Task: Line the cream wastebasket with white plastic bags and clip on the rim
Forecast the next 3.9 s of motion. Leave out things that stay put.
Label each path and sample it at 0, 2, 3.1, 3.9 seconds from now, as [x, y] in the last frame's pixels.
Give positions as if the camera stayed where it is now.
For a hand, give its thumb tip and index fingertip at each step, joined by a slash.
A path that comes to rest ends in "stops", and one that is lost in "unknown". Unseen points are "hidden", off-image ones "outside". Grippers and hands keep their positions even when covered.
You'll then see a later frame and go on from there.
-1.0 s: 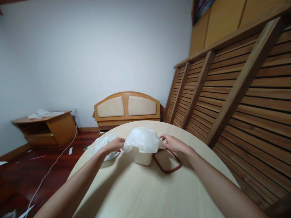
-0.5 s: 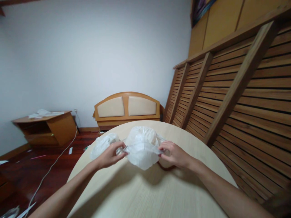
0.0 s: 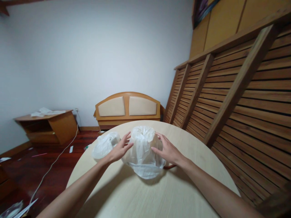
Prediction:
cream wastebasket: [144, 148] [145, 168] [142, 168] [143, 171]
white plastic bag: [145, 154] [143, 179] [141, 181] [139, 180]
left hand: [133, 142]/[131, 133] [127, 137]/[131, 141] [129, 140]/[128, 141] [116, 156]/[115, 156]
right hand: [152, 149]/[154, 134] [154, 146]/[150, 147] [152, 137]/[151, 139] [148, 173]/[144, 166]

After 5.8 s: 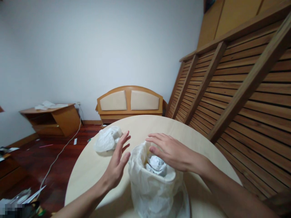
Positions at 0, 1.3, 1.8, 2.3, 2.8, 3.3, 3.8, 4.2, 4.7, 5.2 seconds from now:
cream wastebasket: [157, 179] [155, 167] [152, 161] stops
white plastic bag: [154, 184] [156, 180] [154, 175] stops
brown wastebasket rim: hidden hidden hidden [178, 145] [163, 124] [154, 131] [152, 125] [154, 133] [155, 145] [152, 147]
left hand: [129, 150]/[129, 134] [144, 177]/[135, 132] [137, 173]/[129, 132] unknown
right hand: [148, 149]/[145, 143] [162, 185]/[176, 140] [168, 160]/[161, 147] [187, 141]/[186, 142] [175, 119]/[173, 118] [161, 125]/[159, 123] [163, 122]/[164, 119] [162, 125]/[165, 131] [160, 133]/[160, 135] [159, 136]/[159, 138]

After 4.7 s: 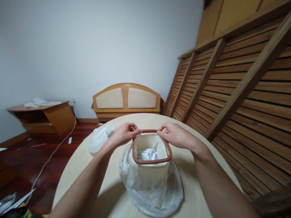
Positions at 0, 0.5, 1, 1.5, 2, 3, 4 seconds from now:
cream wastebasket: [150, 163] [150, 163] [150, 163] [150, 163] [149, 168] [141, 123] [139, 127]
white plastic bag: [150, 179] [150, 179] [150, 179] [150, 179] [150, 183] [145, 132] [143, 135]
brown wastebasket rim: [152, 147] [149, 148] [149, 149] [148, 150] [148, 152] [136, 110] [132, 111]
left hand: [145, 130]/[139, 135] [144, 132]/[138, 137] [145, 134]/[140, 137] [146, 136]/[149, 128] [143, 143]/[147, 131] [140, 117]/[125, 111] [137, 112]/[124, 115]
right hand: [158, 133]/[158, 135] [157, 136]/[156, 138] [158, 136]/[159, 143] [145, 162]/[142, 132] [146, 168]/[144, 132] [166, 144]/[164, 137] [152, 157]/[147, 156]

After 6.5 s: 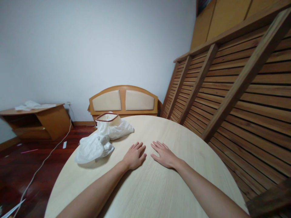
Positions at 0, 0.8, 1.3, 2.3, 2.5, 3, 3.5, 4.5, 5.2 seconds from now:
cream wastebasket: [110, 125] [110, 125] [110, 125] [110, 125] [110, 125] [110, 125] [110, 125] [150, 144] [155, 152]
white plastic bag: [115, 129] [115, 129] [115, 129] [115, 129] [115, 129] [121, 129] [119, 129] [158, 157] [162, 175]
brown wastebasket rim: [107, 117] [107, 117] [107, 117] [107, 117] [107, 117] [106, 117] [107, 117] [150, 132] [156, 140]
left hand: [146, 155]/[146, 147] [145, 158]/[146, 150] [145, 158]/[146, 149] [145, 158]/[146, 150] [145, 155]/[146, 148] [120, 121]/[121, 118] [114, 120]/[115, 120] [149, 143]/[152, 142] [155, 159]/[156, 135]

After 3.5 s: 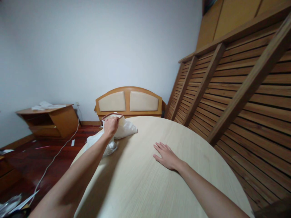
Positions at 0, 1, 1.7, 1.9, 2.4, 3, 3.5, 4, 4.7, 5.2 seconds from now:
cream wastebasket: [115, 125] [152, 143] [156, 151] [154, 153] [152, 153] [151, 153] [151, 154] [151, 154] [151, 153] [153, 152]
white plastic bag: [123, 128] [159, 157] [163, 173] [160, 174] stops
brown wastebasket rim: [112, 117] [152, 132] [158, 140] [155, 141] [153, 140] [151, 140] [151, 140] [151, 140] [152, 140] [154, 140]
left hand: [119, 120]/[119, 120] [151, 143]/[154, 142] [156, 158]/[158, 135] [154, 159]/[156, 136] [156, 153]/[155, 151] [153, 152]/[154, 153] [153, 152]/[154, 152] [154, 153]/[154, 151] [145, 158]/[145, 127] [148, 156]/[148, 127]
right hand: [153, 155]/[154, 146] [170, 137]/[170, 139] [164, 157]/[165, 128] [158, 160]/[162, 130] [160, 156]/[158, 137] [157, 152]/[158, 151] [156, 152]/[158, 150] [157, 153]/[157, 150] [158, 155]/[161, 130] [159, 153]/[162, 129]

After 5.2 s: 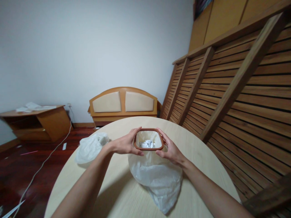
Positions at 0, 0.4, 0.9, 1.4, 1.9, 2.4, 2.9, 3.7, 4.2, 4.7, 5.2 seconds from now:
cream wastebasket: [149, 151] [149, 152] [149, 151] [148, 151] [149, 151] [149, 151] [148, 151] [148, 150] [148, 150] [146, 147] [142, 140]
white plastic bag: [156, 172] [155, 172] [155, 172] [155, 173] [155, 173] [156, 172] [156, 171] [156, 171] [156, 170] [153, 165] [149, 153]
brown wastebasket rim: [149, 139] [149, 139] [149, 138] [149, 136] [150, 131] [166, 124] [173, 134] [174, 135] [176, 131] stops
left hand: [143, 155]/[143, 126] [143, 156]/[144, 127] [145, 153]/[143, 127] [146, 148]/[145, 126] [147, 145]/[145, 121] [153, 153]/[155, 146] [151, 151]/[152, 152] [151, 152]/[151, 152] [152, 152]/[151, 153] [150, 148]/[150, 148] [145, 142]/[148, 138]
right hand: [155, 152]/[157, 128] [155, 153]/[157, 128] [157, 150]/[157, 128] [159, 148]/[158, 126] [161, 143]/[158, 141] [172, 131]/[170, 129] [174, 137]/[173, 136] [174, 145]/[169, 139] [170, 142]/[174, 135] [170, 135]/[169, 134] [154, 162]/[154, 163]

